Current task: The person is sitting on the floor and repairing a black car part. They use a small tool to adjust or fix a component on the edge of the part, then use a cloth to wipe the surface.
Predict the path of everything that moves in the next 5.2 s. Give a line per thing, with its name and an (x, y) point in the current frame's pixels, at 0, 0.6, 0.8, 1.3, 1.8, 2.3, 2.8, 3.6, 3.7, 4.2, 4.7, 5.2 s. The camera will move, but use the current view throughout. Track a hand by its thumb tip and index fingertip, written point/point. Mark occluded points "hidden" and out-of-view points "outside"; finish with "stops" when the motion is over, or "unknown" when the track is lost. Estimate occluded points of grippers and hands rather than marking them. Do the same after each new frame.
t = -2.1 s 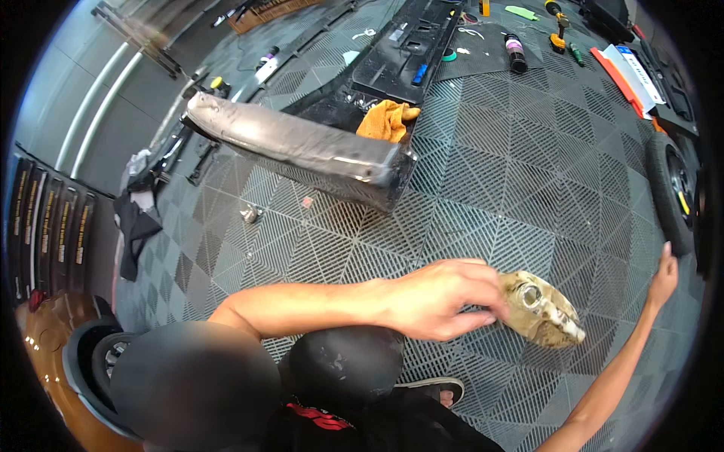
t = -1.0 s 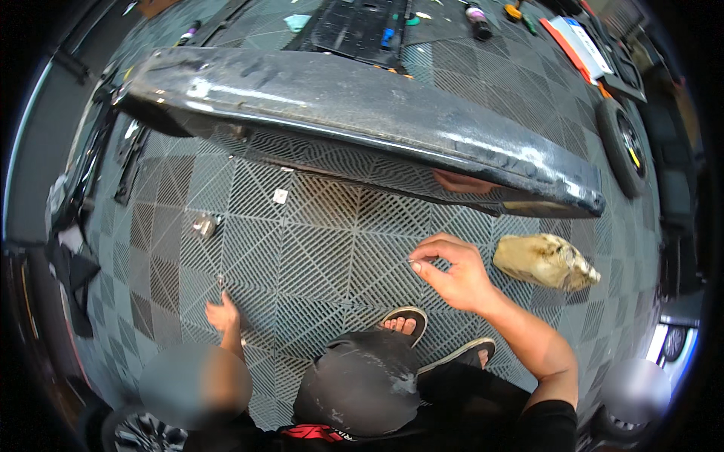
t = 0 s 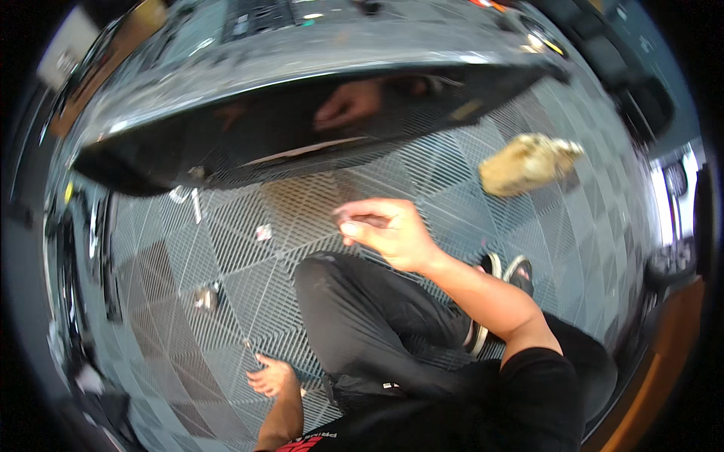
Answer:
small metal razor blade: (339, 217) (526, 134) (536, 136) (529, 142) (512, 144) (452, 179) (418, 199) (430, 201) stops
left hand: (258, 352)/(244, 370) (245, 354)/(235, 366) (271, 268)/(268, 262) (457, 124)/(476, 106) (455, 134)/(474, 127) (458, 140)/(470, 136) (413, 185)/(416, 159) (498, 90)/(475, 19) (496, 78)/(476, 16) (525, 70)/(494, 14) (523, 85)/(502, 24) (528, 97)/(517, 39)
right hand: (345, 228)/(334, 215) (516, 137)/(515, 123) (520, 138)/(521, 124) (517, 149)/(516, 138) (509, 152)/(506, 142) (544, 58)/(538, 51) (414, 199)/(418, 197) (472, 120)/(426, 138) (463, 116)/(427, 136) (459, 111)/(434, 103) (474, 115)/(449, 107) (466, 116)/(448, 113)

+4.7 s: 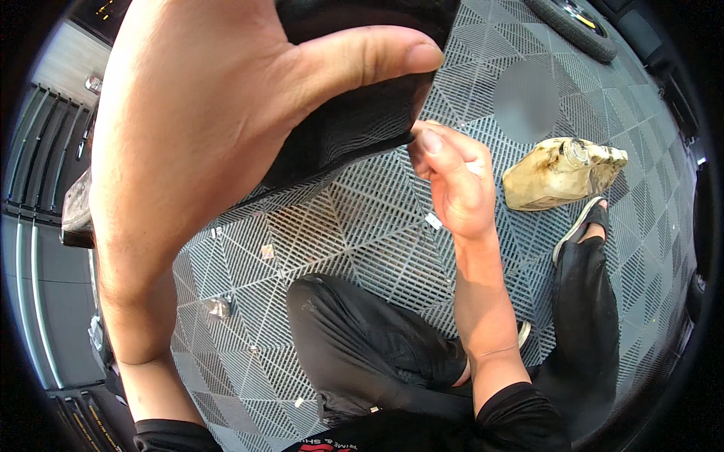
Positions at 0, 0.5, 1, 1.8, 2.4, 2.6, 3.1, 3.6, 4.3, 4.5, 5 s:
left hand: (450, 77)/outside (468, 100)/outside (464, 103)/outside (490, 89)/outside (487, 105)/(442, 17) (480, 105)/(432, 14) (485, 104)/(411, 16) (472, 78)/(364, 8) (469, 79)/(392, 2) (485, 95)/(418, 3) (476, 96)/(419, 16)
right hand: (425, 134)/(393, 125) (422, 134)/(396, 134) (421, 129)/(403, 135) (420, 129)/(402, 131) (417, 138)/(412, 136) (420, 142)/(402, 136) (419, 149)/(429, 157) (416, 146)/(426, 164) (419, 146)/(400, 177) (409, 149)/(408, 172) (401, 152)/(413, 169)

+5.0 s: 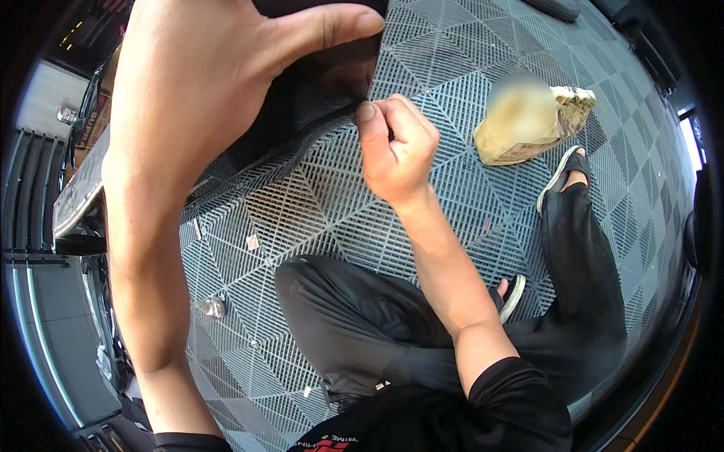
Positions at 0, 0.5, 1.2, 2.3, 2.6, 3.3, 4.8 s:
small metal razor blade: (406, 188) (406, 188) hidden hidden hidden (403, 188) (340, 123)
left hand: (394, 24)/outside (388, 30)/outside (401, 15)/outside (342, 110)/(366, 99) (359, 116)/(378, 110) (338, 124)/(362, 122) (329, 131)/(351, 132)
right hand: (354, 109)/(369, 124) (352, 112)/(374, 109) (361, 111)/(375, 139) (410, 131)/(413, 138) (409, 198)/(412, 182) (410, 192)/(413, 186) (377, 107)/(371, 85)

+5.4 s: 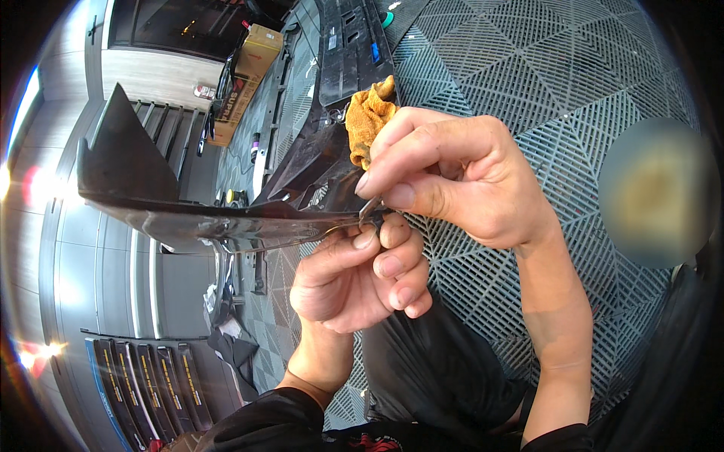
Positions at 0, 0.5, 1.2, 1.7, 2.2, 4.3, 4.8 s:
small metal razor blade: (369, 207) (372, 206) (368, 210) (373, 207) (383, 211) (393, 213) (390, 207)
left hand: (354, 233)/(382, 237) (351, 231)/(386, 235) (352, 231)/(389, 236) (353, 231)/(383, 241) (353, 229)/(385, 239) (361, 236)/(386, 254) (362, 232)/(384, 252)
right hand: (385, 210)/(368, 192) (386, 212)/(369, 194) (386, 214)/(366, 195) (388, 211)/(373, 194) (397, 213)/(387, 193) (406, 214)/(403, 201) (399, 211)/(389, 193)

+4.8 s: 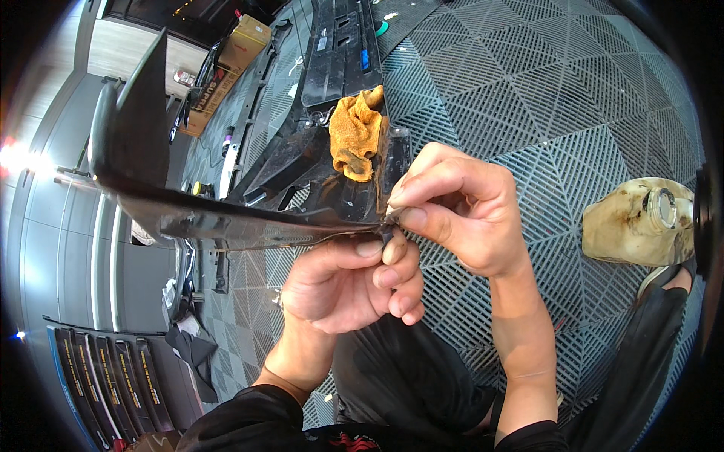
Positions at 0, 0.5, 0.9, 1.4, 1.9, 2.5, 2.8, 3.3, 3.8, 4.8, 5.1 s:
small metal razor blade: (393, 216) (394, 218) (396, 219) (400, 220) (413, 218) (419, 219) (420, 221) stops
right hand: (399, 220)/(394, 202) (403, 219)/(396, 203) (402, 222)/(398, 207) (405, 225)/(406, 211) (412, 222)/(418, 215) (418, 226)/(426, 220) (418, 225)/(426, 218) (421, 226)/(429, 219) (427, 225)/(434, 218) (428, 224)/(426, 216) (430, 224)/(431, 218)

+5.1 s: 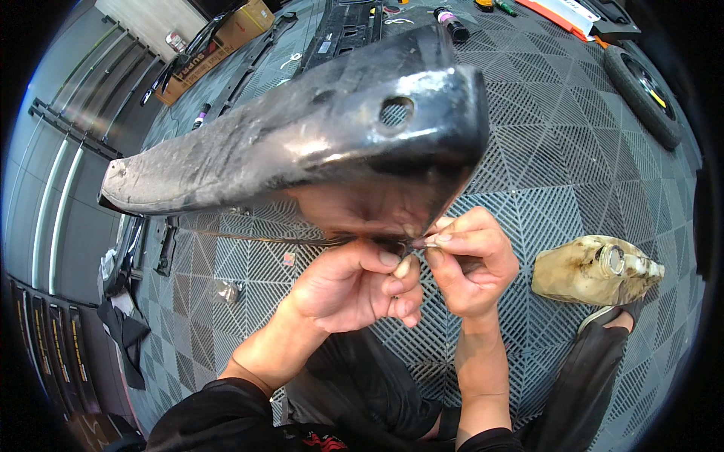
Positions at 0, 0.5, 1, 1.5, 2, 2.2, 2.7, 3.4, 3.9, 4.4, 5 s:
left hand: (381, 249)/(398, 272) (383, 248)/(399, 271) (379, 251)/(399, 273) (378, 249)/(398, 271) (380, 247)/(396, 270) (377, 248)/(397, 271) (377, 249)/(397, 272) (376, 249)/(395, 274) (376, 249)/(396, 271) (375, 250)/(397, 273) (361, 245)/(380, 267)

